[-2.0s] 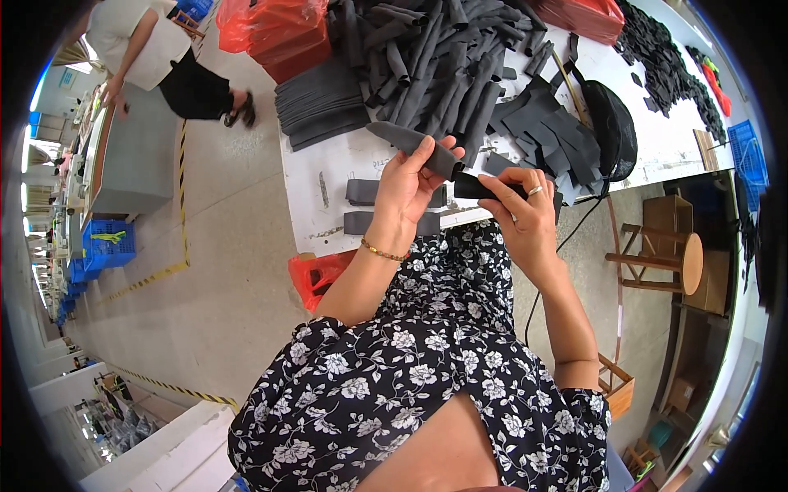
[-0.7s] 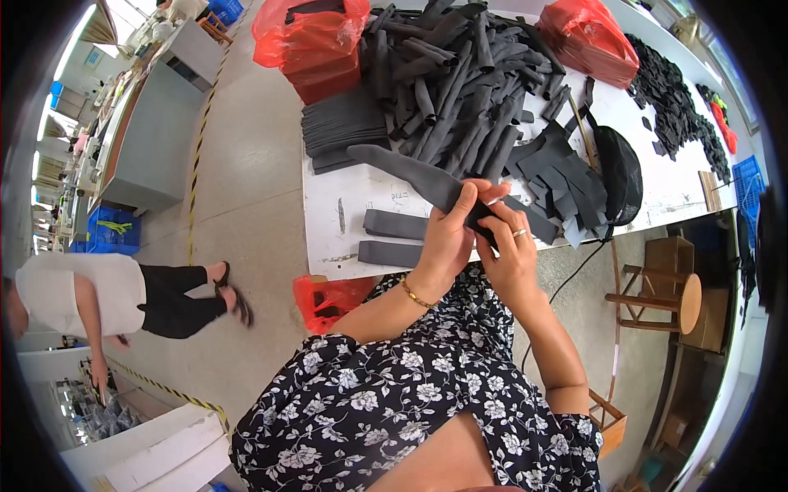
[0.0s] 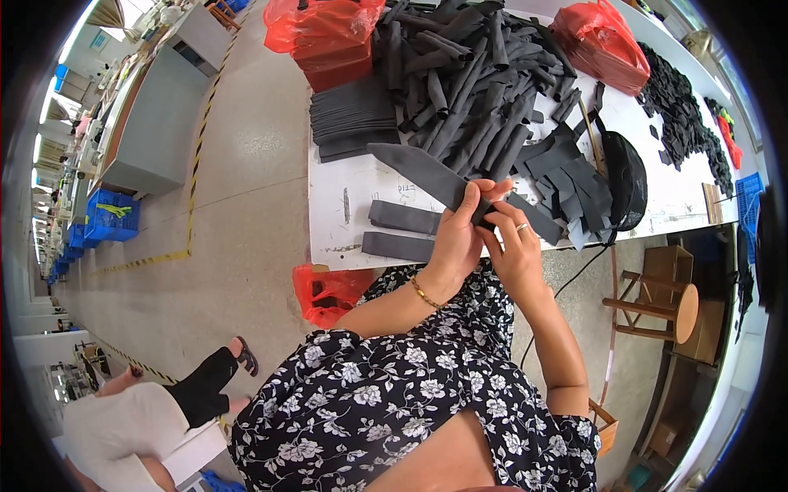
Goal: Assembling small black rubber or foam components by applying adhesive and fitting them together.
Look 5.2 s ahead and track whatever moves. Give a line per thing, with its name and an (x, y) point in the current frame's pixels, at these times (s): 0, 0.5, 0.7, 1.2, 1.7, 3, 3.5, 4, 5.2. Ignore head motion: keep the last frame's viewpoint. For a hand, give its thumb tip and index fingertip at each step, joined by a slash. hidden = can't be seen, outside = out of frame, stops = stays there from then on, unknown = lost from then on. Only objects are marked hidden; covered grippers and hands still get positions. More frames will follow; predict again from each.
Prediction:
dark gray fabric sleeve: (428, 176) (448, 184) (447, 187) (443, 187) (426, 174) (418, 251) stops
dark gray fabric sleeve: hidden hidden hidden hidden hidden hidden (448, 139) (443, 169) (429, 170)
flat black insert strip: (536, 218) (536, 218) (536, 218) (536, 218) (536, 218) (536, 218) (531, 215) (542, 179) (528, 210)
left hand: (468, 184)/(490, 185) (453, 163)/(477, 161) (458, 173)/(481, 170) (458, 177)/(482, 174) (421, 155)/(453, 147) (391, 210)/(384, 203) (464, 150)/(453, 148) (443, 175)/(450, 166) (445, 167)/(440, 140)
right hand: (484, 230)/(491, 218) (507, 229)/(512, 225) (503, 231)/(509, 225) (498, 229)/(501, 223) (516, 203)/(513, 196) (488, 236)/(499, 227) (526, 234)/(527, 226) (547, 186)/(555, 178) (504, 217)/(503, 193)

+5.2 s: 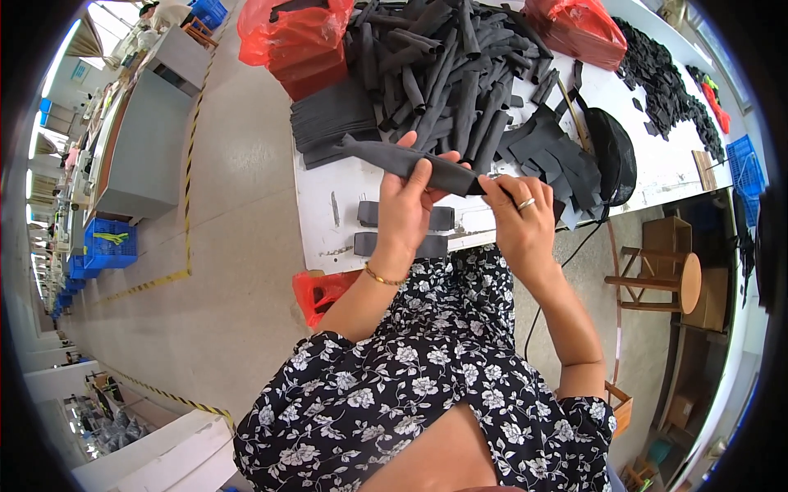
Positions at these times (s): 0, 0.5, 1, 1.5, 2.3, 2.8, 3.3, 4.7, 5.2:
dark gray fabric sleeve: (410, 165) (393, 165) (397, 166) (404, 166) (403, 169) (426, 167) (397, 213) (378, 250) (378, 250)
flat black insert strip: (507, 193) (480, 205) hidden hidden hidden hidden hidden hidden hidden
dark gray fabric sleeve: hidden hidden hidden hidden hidden hidden hidden (426, 139) (408, 163)
flat black insert strip: (513, 203) (513, 203) (513, 203) (513, 203) (513, 203) (513, 203) (513, 203) (521, 208) (494, 207)
left hand: (425, 160)/(418, 134) (436, 162)/(457, 158) (449, 164)/(473, 162) (428, 154)/(454, 145) (434, 159)/(464, 144) (403, 160)/(424, 137) (346, 190)/(355, 186) (427, 142)/(423, 144) (407, 147)/(412, 151)
right hand: (489, 203)/(485, 179) (474, 219)/(481, 198) (469, 211)/(472, 195) (492, 211)/(492, 205) (473, 207)/(478, 195) (486, 187)/(494, 179) (455, 206)/(450, 203) (534, 195)/(530, 190) (485, 219)/(494, 195)

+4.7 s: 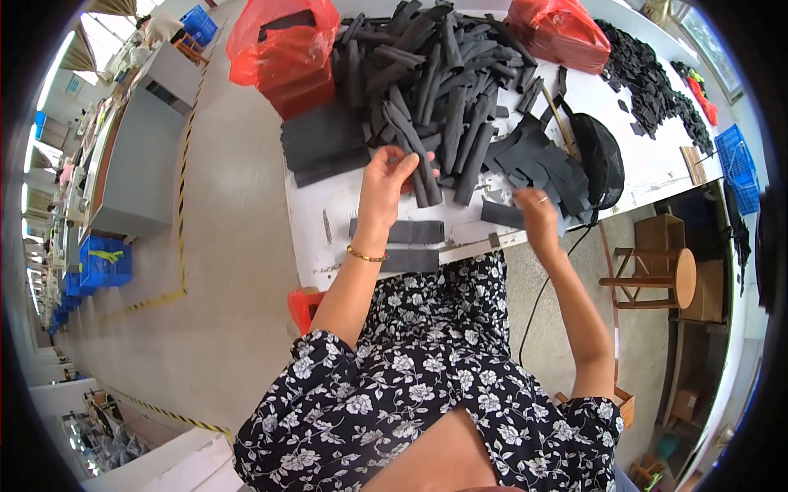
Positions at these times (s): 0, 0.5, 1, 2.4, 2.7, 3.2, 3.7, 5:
dark gray fabric sleeve: (412, 154) (396, 178) (400, 178) (371, 172) (388, 181) (388, 181) (401, 194) (360, 179)
flat black insert strip: (510, 216) (481, 217) (475, 223) (459, 216) (460, 223) hidden hidden hidden
left hand: (414, 157)/(410, 159) (395, 163)/(400, 166) (399, 161)/(404, 167) (426, 174)/(440, 168) (437, 185)/(459, 186) (437, 188)/(461, 190) (415, 178)/(441, 174) (346, 160)/(377, 141)
right hand: (522, 203)/(518, 199) (473, 231)/(480, 206) (462, 235)/(456, 212) (450, 226)/(461, 191) (456, 229)/(458, 211) (455, 229)/(458, 213) (480, 223)/(479, 217) (501, 190)/(499, 189)

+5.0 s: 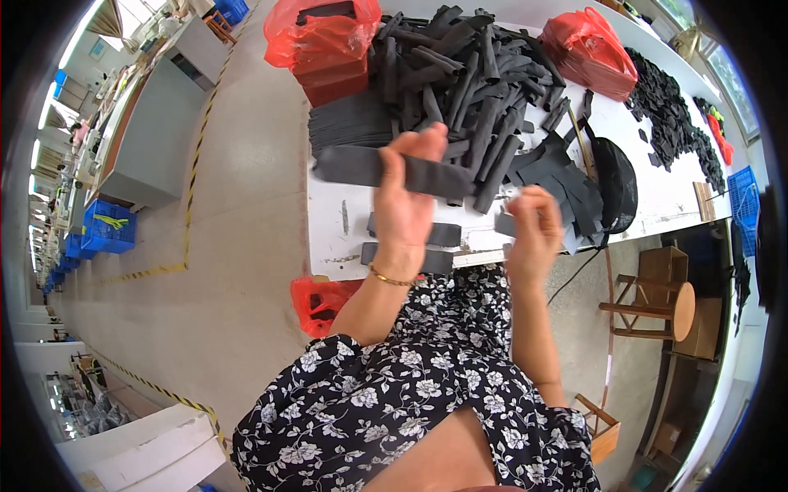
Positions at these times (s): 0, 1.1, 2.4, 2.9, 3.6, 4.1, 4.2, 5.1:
dark gray fabric sleeve: (394, 171) (453, 191) (426, 241) (438, 249) (421, 204) (409, 254) (409, 270) (408, 257)
left hand: (383, 150)/(416, 136) (405, 176)/(388, 168) (442, 247)/(453, 247) (452, 251)/(462, 253) (407, 183)/(427, 174) (378, 238)/(371, 233) (380, 258)/(370, 253) (381, 226)/(373, 219)
right hand: (526, 201)/(524, 200) (514, 206)/(514, 206) (518, 205)/(520, 200) (465, 198)/(468, 180) (458, 238)/(453, 238) (458, 261)/(459, 265) (455, 272)/(460, 276) (463, 263)/(468, 248)

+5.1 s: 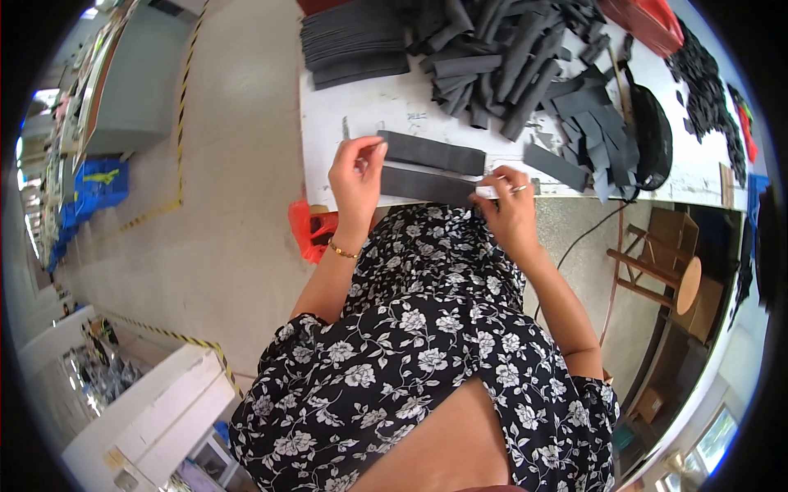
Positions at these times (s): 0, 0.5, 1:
dark gray fabric sleeve: (531, 101) (537, 86) (489, 83)
flat black insert strip: (555, 167) (545, 166) (570, 139)
left hand: (388, 149)/(379, 140) (518, 104)/(506, 97) (477, 88)/(482, 101)
right hand: (483, 195)/(491, 179) (548, 187)/(548, 173) (547, 155)/(565, 140)

